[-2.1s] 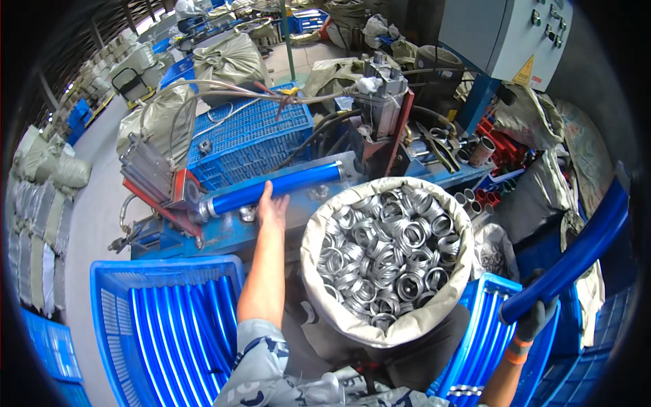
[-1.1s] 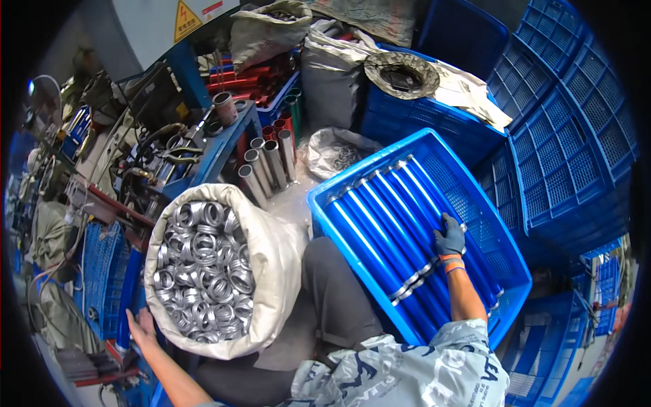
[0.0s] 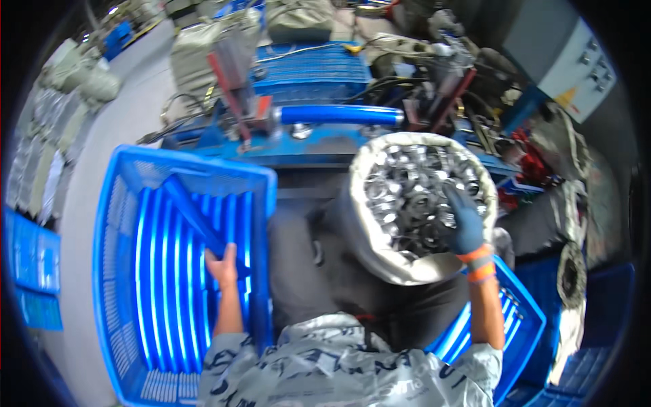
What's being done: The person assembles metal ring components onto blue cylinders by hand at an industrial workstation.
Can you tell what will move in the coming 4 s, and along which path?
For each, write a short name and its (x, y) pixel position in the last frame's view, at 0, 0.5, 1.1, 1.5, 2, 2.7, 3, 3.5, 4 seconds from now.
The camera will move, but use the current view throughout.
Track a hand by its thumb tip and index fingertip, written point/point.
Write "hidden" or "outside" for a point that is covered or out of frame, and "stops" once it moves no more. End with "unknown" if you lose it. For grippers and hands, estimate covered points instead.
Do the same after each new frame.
blue metal tube: (339, 115) (339, 115) (339, 115) (339, 115) (339, 115) (339, 115) (339, 115) (334, 69) (583, 211)
blue metal tube: (203, 226) (314, 183) (326, 223) (332, 225) (262, 195) (322, 191) (301, 179) (274, 178) (349, 108)
silver threaded ring: hidden hidden (427, 216) (426, 215) (229, 60) (257, 160) (244, 164) (209, 152) (295, 94)
silver threaded ring: hidden hidden hidden hidden (450, 206) (418, 200) (387, 166) (361, 158) (421, 116)
left hand: (238, 245)/(224, 242) (301, 210)/(288, 180) (302, 237)/(316, 205) (307, 240)/(317, 207) (281, 216)/(280, 181) (305, 192)/(312, 176) (271, 178)/(290, 168) (253, 181)/(268, 173) (351, 101)/(348, 106)
right hand: (441, 223)/(451, 191) (388, 207)/(387, 196) (417, 234)/(427, 191) (418, 226)/(419, 197) (449, 219)/(450, 212) (415, 216)/(418, 184) (395, 128)/(391, 118) (370, 99)/(380, 77) (557, 228)/(565, 198)

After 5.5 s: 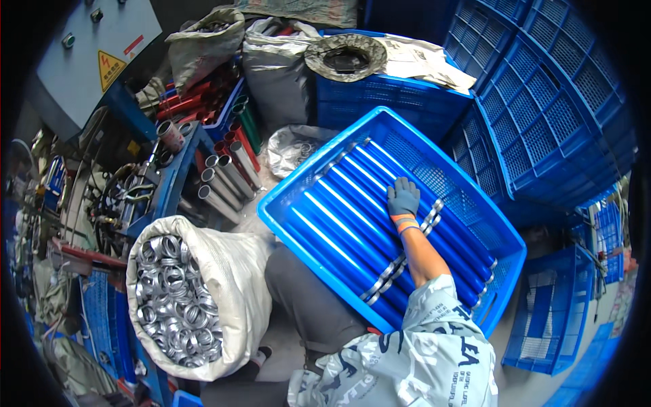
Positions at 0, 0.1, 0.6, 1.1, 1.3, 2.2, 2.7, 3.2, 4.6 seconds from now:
silver threaded ring: hidden hidden hidden hidden hidden (168, 336) (173, 316) (168, 349) hidden
left hand: (196, 379)/(193, 380) (222, 362)/(217, 366) outside outside outside outside outside outside outside
right hand: (392, 188)/(399, 180) (389, 187)/(396, 181) (232, 212)/(223, 195) (200, 345)/(181, 346) (200, 352)/(185, 351) (175, 340)/(170, 332) (169, 312)/(174, 316) (183, 364)/(162, 342) (178, 327)/(169, 340)

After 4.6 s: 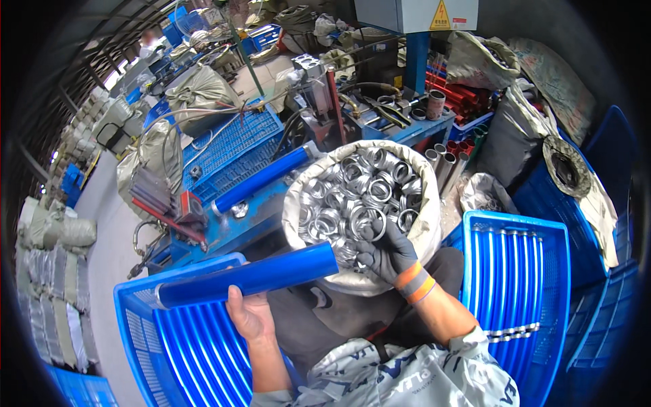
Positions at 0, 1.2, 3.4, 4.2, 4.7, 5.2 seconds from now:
blue metal tube: (262, 177) (262, 177) (563, 258) (549, 283) hidden hidden
blue metal tube: (247, 279) (225, 263) (265, 182) stops
silver threaded ring: (216, 208) (216, 208) hidden (552, 239) hidden hidden
silver threaded ring: (311, 151) (311, 151) hidden (542, 329) hidden hidden
silver threaded ring: (160, 296) (174, 297) hidden hidden hidden (215, 211)
silver threaded ring: (370, 225) (276, 225) hidden hidden hidden hidden
left hand: (230, 290)/(233, 264) (216, 274)/(224, 259) (275, 182)/(279, 182) (243, 248)/(241, 249) (240, 284)/(239, 282) (252, 353)/(245, 357)
right hand: (395, 223)/(372, 222) (277, 157)/(278, 149) (557, 294)/(576, 281) (545, 297)/(551, 292) (384, 254)/(385, 239) (367, 229)/(356, 214)

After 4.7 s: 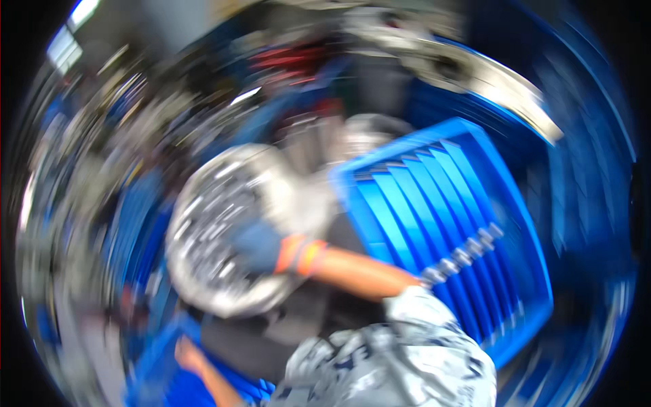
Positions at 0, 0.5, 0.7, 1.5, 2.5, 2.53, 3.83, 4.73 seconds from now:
blue metal tube: hidden (254, 404) (239, 387) (179, 317) (154, 353) (152, 356) (173, 329) (164, 340)
silver threaded ring: hidden hidden hidden (139, 302) (83, 373) (83, 384) (125, 396) (122, 394)
silver threaded ring: hidden hidden hidden hidden hidden hidden (141, 290) (102, 308)
left hand: (180, 348)/(180, 347) (239, 397)/(238, 403) (238, 383)/(232, 395) (168, 354)/(145, 334) (165, 367)/(149, 353) (161, 369)/(145, 354) (150, 352)/(147, 332) (144, 356)/(143, 338)
right hand: (231, 270)/(226, 255) (226, 247)/(210, 240) (223, 251)/(219, 244) (193, 273)/(187, 259) (222, 221)/(222, 212) (222, 221)/(222, 213) (195, 278)/(184, 253) (163, 296)/(146, 275)

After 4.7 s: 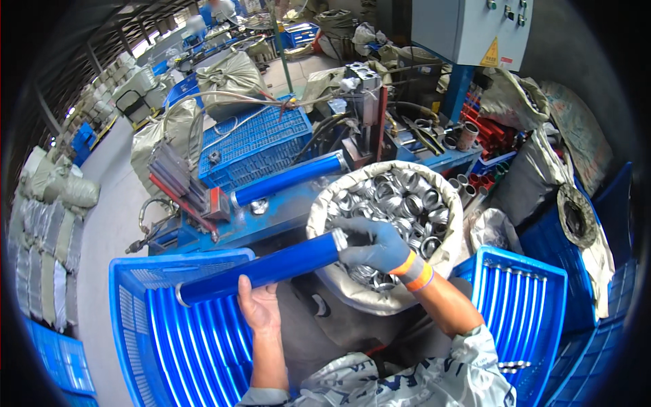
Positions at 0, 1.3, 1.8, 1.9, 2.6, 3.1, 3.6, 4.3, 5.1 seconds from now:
blue metal tube: (288, 178) (552, 167) (569, 282) (573, 318) (552, 327) hidden hidden hidden hidden
blue metal tube: (259, 272) (288, 178) (273, 174) (283, 181) stops
silver threaded ring: (234, 199) (548, 73) (578, 234) (588, 268) (568, 291) hidden hidden hidden hidden
silver threaded ring: (342, 161) (517, 263) (548, 364) (550, 377) (539, 368) hidden hidden hidden hidden
silver threaded ring: (180, 295) (232, 200) hidden hidden hidden hidden (221, 211) stops
silver threaded ring: (340, 242) (345, 160) hidden hidden hidden hidden (333, 167) stops
left hand: (241, 278)/(251, 259) (281, 173)/(284, 180) (266, 176)/(273, 189) (278, 176)/(281, 190) (311, 253)/(303, 258) (278, 266)/(268, 262) (263, 275)/(259, 270) (240, 227)/(221, 220) (339, 348)/(327, 352)
right hand: (346, 258)/(336, 223) (527, 241)/(545, 212) (558, 325)/(579, 314) (558, 344)/(578, 336) (546, 325)/(557, 324) (533, 285)/(558, 265) (476, 263)/(493, 239) (280, 261)/(256, 249) (357, 221)/(280, 212)

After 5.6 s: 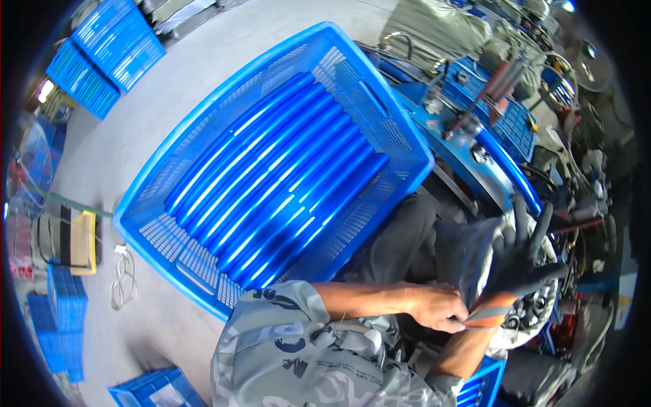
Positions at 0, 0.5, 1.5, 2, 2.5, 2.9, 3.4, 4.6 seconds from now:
blue metal tube: hidden (225, 207) (445, 206) (497, 252) (487, 256) (480, 251) (500, 227) (480, 234)
silver threaded ring: hidden hidden hidden (524, 292) (521, 300) (521, 296) (549, 225) (439, 150)
left hand: (462, 330)/(450, 323) (255, 191)/(245, 192) (427, 228)/(439, 195) (477, 254)/(503, 236) (466, 254)/(493, 241) (460, 252)/(488, 239) (471, 260)/(493, 225) (479, 220)/(480, 212)
right hand: (570, 273)/(544, 201) (509, 280)/(520, 268) (527, 292)/(521, 283) (515, 303)/(533, 283) (518, 309)/(537, 283) (514, 311)/(530, 283) (506, 306)/(531, 281) (514, 306)/(526, 286)

